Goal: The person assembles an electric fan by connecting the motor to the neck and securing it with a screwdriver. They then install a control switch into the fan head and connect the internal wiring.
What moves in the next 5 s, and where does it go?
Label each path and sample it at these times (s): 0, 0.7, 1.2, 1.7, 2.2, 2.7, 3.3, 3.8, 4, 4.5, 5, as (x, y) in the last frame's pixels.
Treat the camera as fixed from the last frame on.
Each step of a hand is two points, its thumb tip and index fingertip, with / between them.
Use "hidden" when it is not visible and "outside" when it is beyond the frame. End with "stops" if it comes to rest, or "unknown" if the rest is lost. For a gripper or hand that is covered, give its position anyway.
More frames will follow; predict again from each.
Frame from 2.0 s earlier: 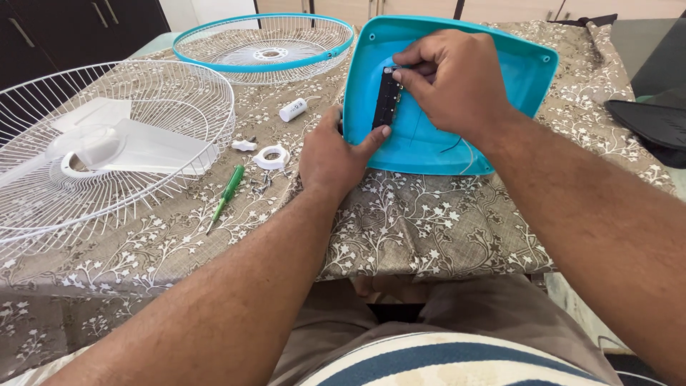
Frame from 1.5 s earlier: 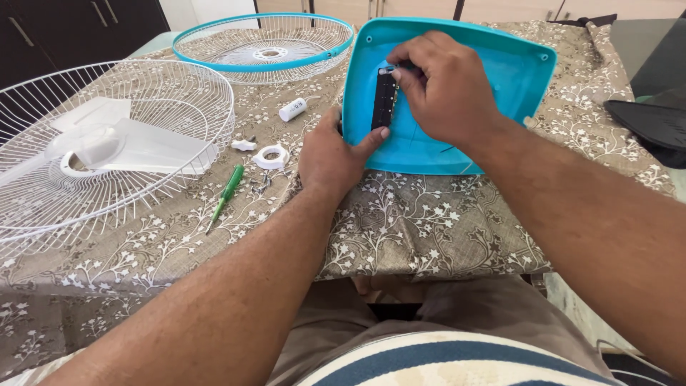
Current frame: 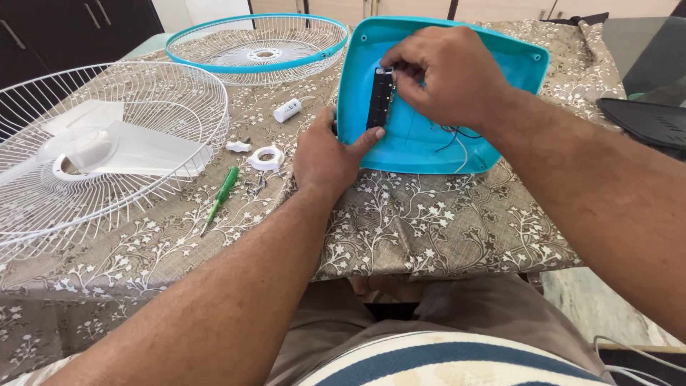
right hand: (397, 77)/(386, 60) (361, 93)/(391, 65) (378, 88)/(410, 73) (384, 86)/(420, 73) (404, 80)/(403, 68) (411, 73)/(411, 65) (403, 79)/(405, 73) (385, 78)/(403, 62) (385, 77)/(390, 51) (394, 71)/(391, 57) (398, 63)/(393, 60)

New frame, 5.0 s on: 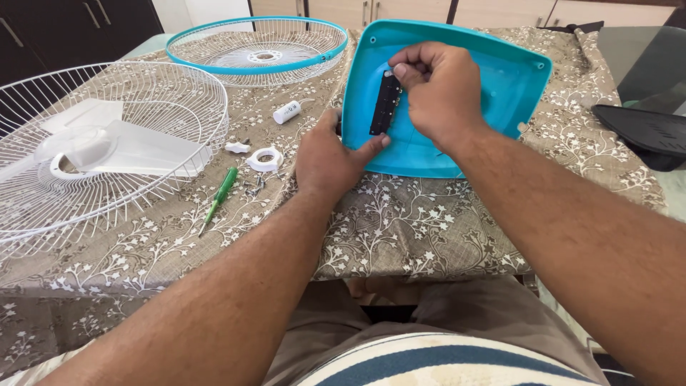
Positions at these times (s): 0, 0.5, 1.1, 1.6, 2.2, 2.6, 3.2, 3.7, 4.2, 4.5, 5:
left hand: (387, 145)/(343, 119) (386, 147)/(347, 126) (380, 154)/(345, 118) (386, 149)/(349, 123) (386, 147)/(348, 129) (386, 143)/(346, 127) (388, 149)/(343, 133) (374, 153)/(339, 118) (260, 171)/(259, 162) (259, 186)/(257, 175) (268, 184)/(264, 186)
right hand: (398, 66)/(393, 63) (392, 92)/(393, 64) (382, 104)/(396, 67) (387, 92)/(402, 64) (391, 83)/(400, 66) (390, 106)/(413, 95) (384, 115)/(387, 131) (371, 155)/(379, 170) (353, 187)/(366, 188) stops

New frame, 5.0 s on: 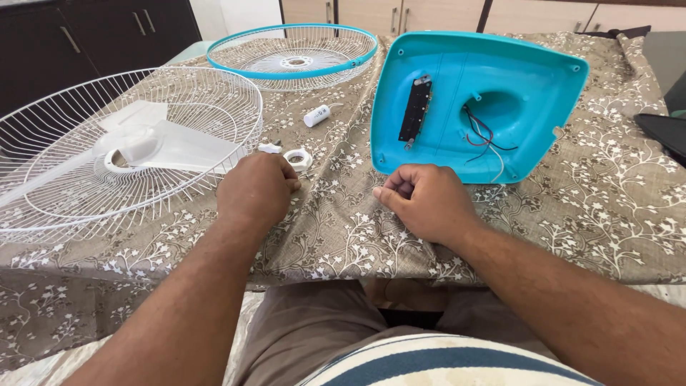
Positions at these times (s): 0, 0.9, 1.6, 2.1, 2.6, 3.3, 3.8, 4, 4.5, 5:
left hand: (297, 184)/(293, 185) (405, 150)/(407, 172) (402, 150)/(368, 119) (403, 151)/(379, 136) (403, 153)/(378, 133) (406, 151)/(380, 135) (404, 151)/(378, 134) (404, 151)/(378, 136) (405, 152)/(378, 135) (396, 157)/(359, 130)
right hand: (377, 193)/(390, 193) (405, 163)/(405, 168) (416, 152)/(414, 156) stops

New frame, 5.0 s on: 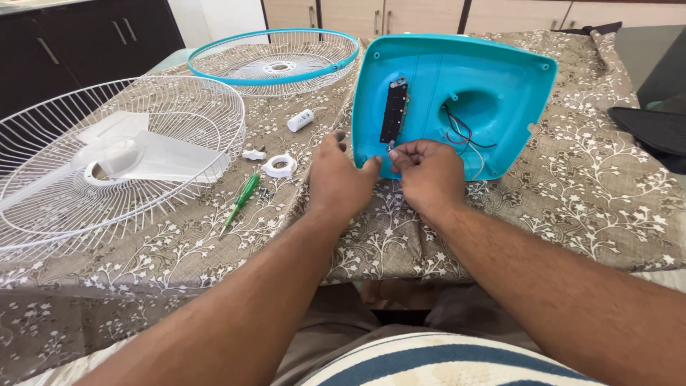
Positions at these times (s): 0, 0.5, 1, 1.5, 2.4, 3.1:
green screwdriver: (241, 203) (243, 199) (285, 184) (395, 217) stops
left hand: (377, 160)/(340, 134) (243, 212)/(239, 194) (275, 192)/(277, 172) (371, 171)/(373, 161) (383, 155)/(366, 144) (385, 156)/(368, 142)

